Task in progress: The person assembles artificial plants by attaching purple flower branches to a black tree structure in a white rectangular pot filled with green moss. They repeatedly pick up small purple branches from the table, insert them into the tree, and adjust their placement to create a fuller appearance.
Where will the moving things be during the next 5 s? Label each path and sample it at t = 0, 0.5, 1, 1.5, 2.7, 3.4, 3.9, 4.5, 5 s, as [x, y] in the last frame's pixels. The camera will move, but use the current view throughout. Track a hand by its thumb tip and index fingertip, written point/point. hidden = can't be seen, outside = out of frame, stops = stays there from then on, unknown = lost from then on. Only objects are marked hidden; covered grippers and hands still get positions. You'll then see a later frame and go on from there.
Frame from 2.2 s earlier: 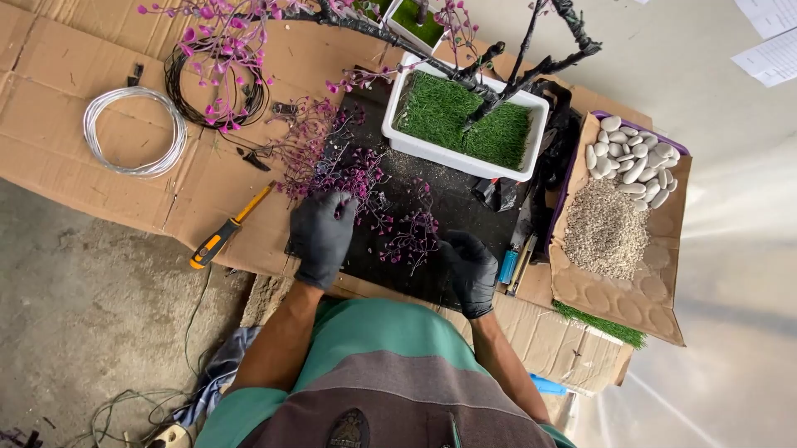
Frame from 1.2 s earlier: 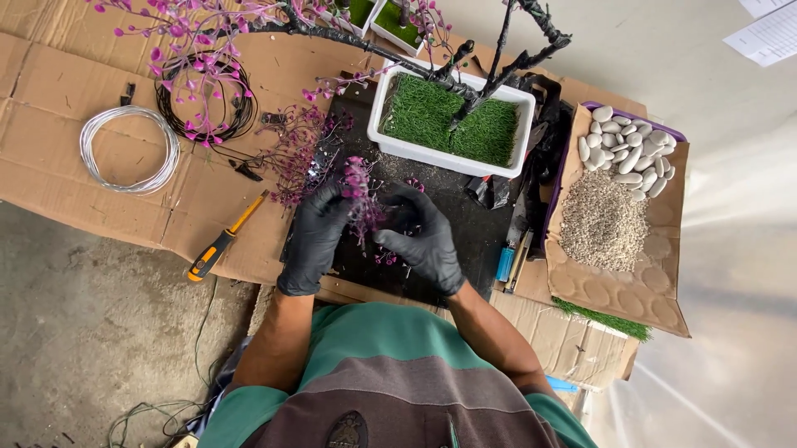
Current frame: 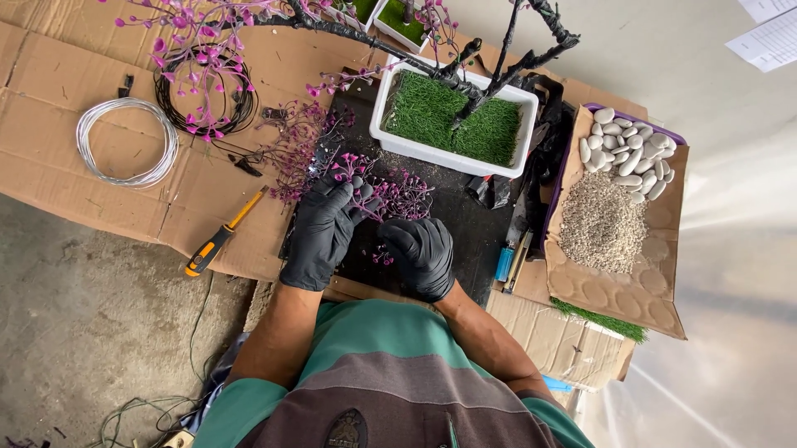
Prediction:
purple flower sprig: [355, 178] [386, 184] [378, 181] [370, 173] outside outside outside outside outside
left hand: [351, 185]/[348, 176] [360, 197]/[357, 182] [432, 213]/[423, 193] [428, 206]/[413, 195] [453, 10]/[461, 3] outside outside outside outside
right hand: [386, 235]/[382, 228] [434, 206]/[433, 208] [425, 206]/[420, 210] [437, 208]/[442, 206] [538, 28]/[562, 10] outside outside outside outside

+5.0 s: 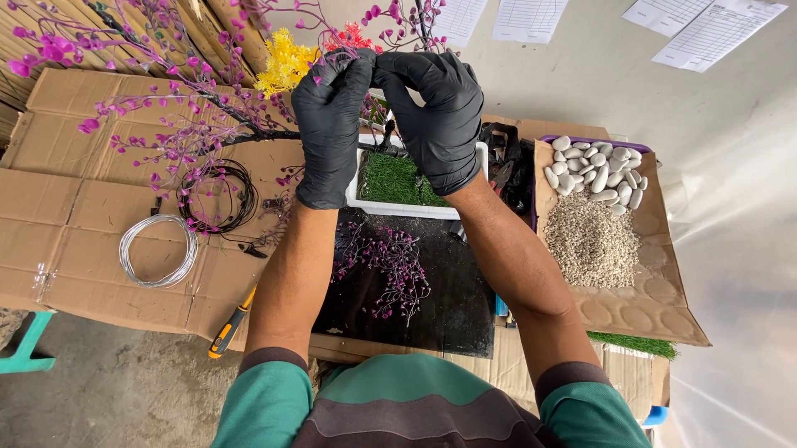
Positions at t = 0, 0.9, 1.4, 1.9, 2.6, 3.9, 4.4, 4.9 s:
left hand: [366, 66]/[367, 52] [370, 68]/[371, 49] [369, 66]/[374, 48] [372, 76]/[367, 50] [361, 289]/[363, 275] [385, 78]/[386, 71] [393, 75]/[388, 60] [381, 83]/[380, 72]
right hand: [390, 72]/[379, 63] [385, 77]/[382, 59] [388, 77]/[385, 61] [386, 85]/[391, 50] [430, 276]/[430, 260] [432, 307]/[429, 295] stops

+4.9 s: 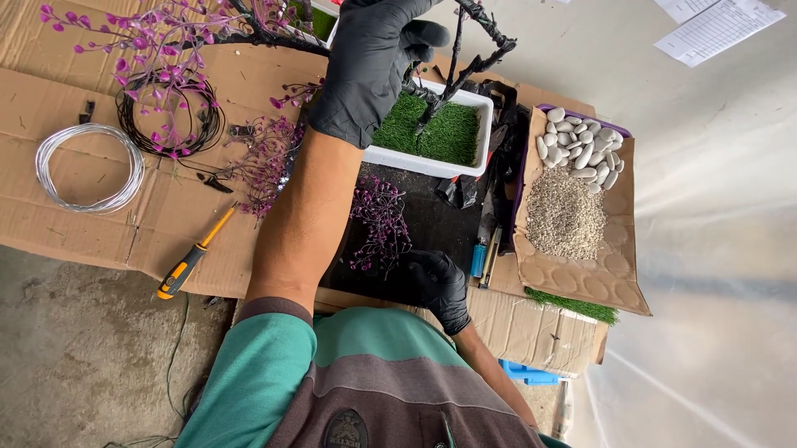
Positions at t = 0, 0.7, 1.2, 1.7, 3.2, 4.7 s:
left hand: [424, 0]/outside outside [445, 1]/outside outside [422, 14]/[432, 17] [402, 251]/[392, 220]
right hand: [413, 264]/[412, 254] [413, 266]/[411, 254] [411, 267]/[409, 255] [411, 265]/[409, 254] [409, 256]/[412, 242] [416, 223]/[418, 220]

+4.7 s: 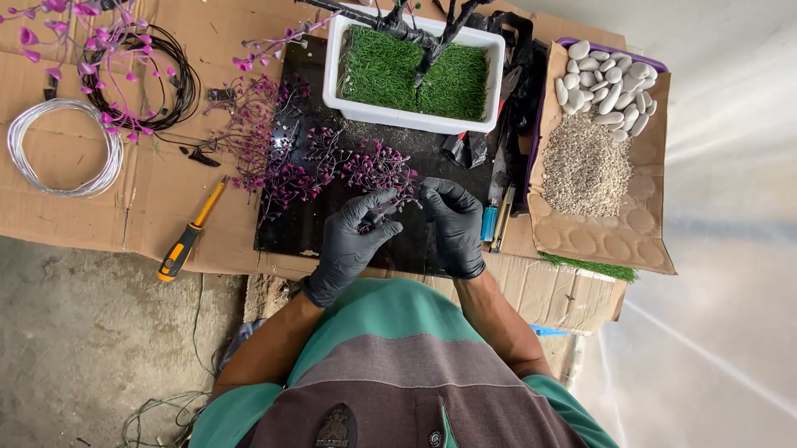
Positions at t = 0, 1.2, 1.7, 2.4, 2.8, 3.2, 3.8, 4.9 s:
purple flower sprig: [381, 178] [411, 168] [472, 135] [436, 142] [453, 138] [454, 128] [390, 98] outside
left hand: [406, 221]/[393, 187] [400, 203]/[386, 177] [420, 197]/[415, 178] [422, 193]/[420, 188] [429, 188]/[422, 177] [429, 177]/[421, 167] [435, 174]/[432, 158] outside
right hand: [420, 187]/[423, 183] [409, 204]/[415, 195] [438, 168]/[439, 180] [417, 185]/[423, 184] [417, 182]/[422, 173] [412, 181]/[419, 168] [433, 163]/[439, 158] outside

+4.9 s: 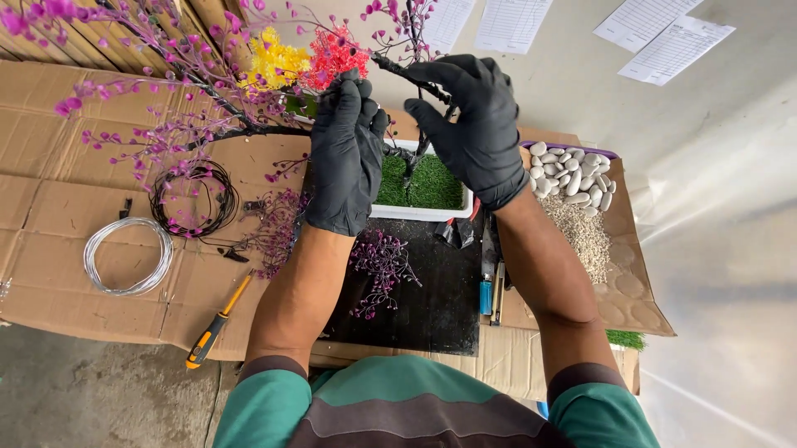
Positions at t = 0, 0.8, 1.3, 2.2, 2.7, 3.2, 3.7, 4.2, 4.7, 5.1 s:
purple flower sprig: [309, 52] [318, 35] [303, 47] [319, 57] [322, 70] [325, 64] [321, 65] [324, 65] [332, 60] [338, 59]
left hand: [346, 95]/[346, 77] [372, 67]/[371, 53] [379, 78]/[385, 71] [389, 94]/[394, 68] [379, 102]/[378, 84] [374, 97]/[370, 94] [371, 97]/[368, 85] [375, 101]/[374, 88] [379, 100]/[377, 83] [383, 104]/[382, 81]
right hand: [409, 98]/[414, 70] [406, 80]/[397, 65] [402, 91]/[407, 77] [414, 81]/[419, 64] [426, 97]/[420, 80] [421, 100]/[420, 78] [418, 112]/[416, 93] [416, 112]/[415, 93] [414, 100]/[427, 85] [418, 102]/[429, 88]

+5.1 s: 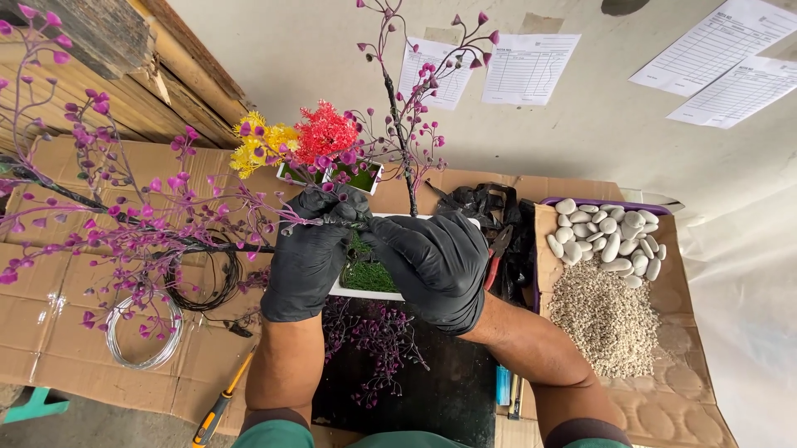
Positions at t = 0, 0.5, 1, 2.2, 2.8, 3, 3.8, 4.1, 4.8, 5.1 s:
purple flower sprig: [286, 184] [290, 182] [287, 185] [270, 169] [250, 173] [248, 172] [219, 181] [241, 181] stops
left hand: [348, 218]/[347, 193] [353, 223]/[354, 195] [354, 223]/[361, 192] [356, 212]/[352, 185] [353, 202]/[354, 182] [354, 197]/[359, 182] [294, 241]/[248, 188] [326, 227]/[287, 209] [326, 223]/[278, 187] [323, 255]/[287, 216]
right hand: [375, 238]/[383, 227] [393, 227]/[389, 204] [378, 238]/[379, 223] [359, 235]/[370, 213] [365, 224]/[369, 207] [367, 222]/[373, 201] [340, 232]/[357, 191] [335, 238]/[330, 198] [354, 230]/[370, 147] [362, 263]/[368, 179]

